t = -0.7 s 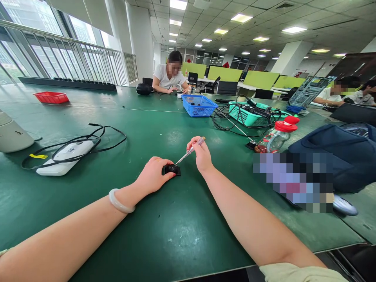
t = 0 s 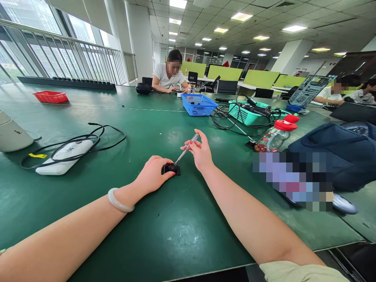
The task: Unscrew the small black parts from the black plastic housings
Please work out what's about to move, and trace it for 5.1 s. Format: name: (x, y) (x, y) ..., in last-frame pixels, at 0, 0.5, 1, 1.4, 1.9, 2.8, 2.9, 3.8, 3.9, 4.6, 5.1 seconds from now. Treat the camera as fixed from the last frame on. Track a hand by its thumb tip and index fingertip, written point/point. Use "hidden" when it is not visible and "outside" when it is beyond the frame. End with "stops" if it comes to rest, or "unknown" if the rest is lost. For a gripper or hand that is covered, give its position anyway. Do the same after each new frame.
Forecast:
clear-handled screwdriver: (187, 149) (185, 151) (186, 150) (187, 154) (184, 150) (185, 152) (184, 152) (188, 149) (188, 149) (186, 148) (172, 156)
small round black part: hidden hidden hidden (180, 181) (184, 187) stops
right hand: (188, 140)/(194, 130) (189, 141)/(192, 135) (189, 140)/(192, 139) (190, 139)/(192, 140) (185, 142)/(185, 135) (185, 143)/(189, 136) (178, 147)/(184, 138) (192, 139)/(193, 133) (191, 139)/(192, 134) (191, 141)/(191, 131) (170, 158)/(166, 148)

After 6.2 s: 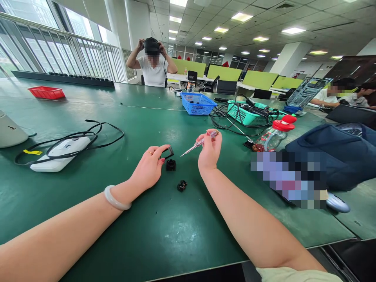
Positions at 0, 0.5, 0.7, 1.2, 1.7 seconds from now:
black plastic housing: (171, 164) (171, 164) (174, 169) (178, 180) hidden
left hand: (162, 158)/(169, 147) (164, 161)/(167, 157) (183, 182)/(180, 161) (184, 180)/(186, 180) (148, 183)/(147, 185)
right hand: (207, 132)/(207, 134) (205, 136)/(205, 140) (206, 137)/(206, 140) (206, 137)/(206, 141) (202, 138)/(202, 140)

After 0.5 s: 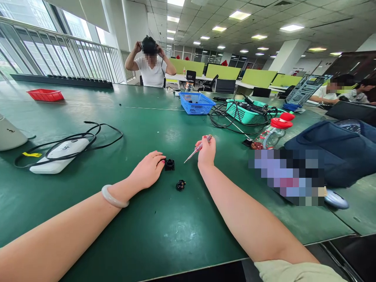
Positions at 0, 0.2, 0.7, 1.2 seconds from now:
black plastic housing: (170, 164) (173, 168) (177, 179) hidden
left hand: (163, 161)/(166, 157) (182, 181)/(179, 160) (183, 180)/(185, 179) (147, 183)/(146, 185)

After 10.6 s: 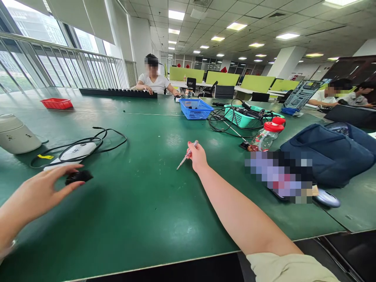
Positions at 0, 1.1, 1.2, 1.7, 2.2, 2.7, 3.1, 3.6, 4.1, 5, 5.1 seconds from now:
right hand: (187, 141)/(191, 147) (196, 140)/(195, 154) (195, 140)/(195, 155) (195, 141)/(195, 157) (193, 142)/(194, 158) (194, 140)/(194, 156) (188, 144)/(191, 160) (192, 140)/(194, 156) (184, 146)/(188, 162) (196, 142)/(202, 144) (199, 141)/(200, 144)

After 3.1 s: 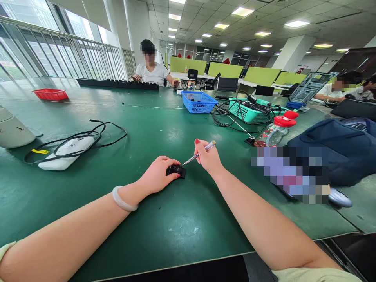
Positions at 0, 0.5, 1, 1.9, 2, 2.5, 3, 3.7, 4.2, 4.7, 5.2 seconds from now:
right hand: (195, 139)/(197, 156) (198, 135)/(199, 152) (190, 141)/(194, 158) (201, 137)/(207, 140) (205, 135)/(206, 139) (200, 138)/(202, 135) (193, 140)/(200, 124) (192, 146)/(196, 136) (198, 146)/(200, 136) (201, 143)/(203, 134) (198, 140)/(201, 129)

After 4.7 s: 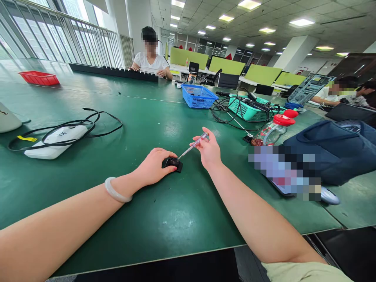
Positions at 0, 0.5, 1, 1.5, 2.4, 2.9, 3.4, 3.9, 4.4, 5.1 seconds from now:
clear-handled screwdriver: (193, 146) (192, 144) (190, 146) (191, 147) (190, 148) (190, 148) (192, 146) (190, 146) (184, 149) (191, 145)
right hand: (199, 138)/(202, 128) (196, 134)/(200, 123) (192, 137)/(196, 132) (197, 138)/(200, 131) (194, 139)/(196, 136) (194, 135)/(196, 131) (191, 135)/(194, 126) (182, 142)/(190, 132) (185, 143)/(178, 133) (189, 140)/(191, 131)

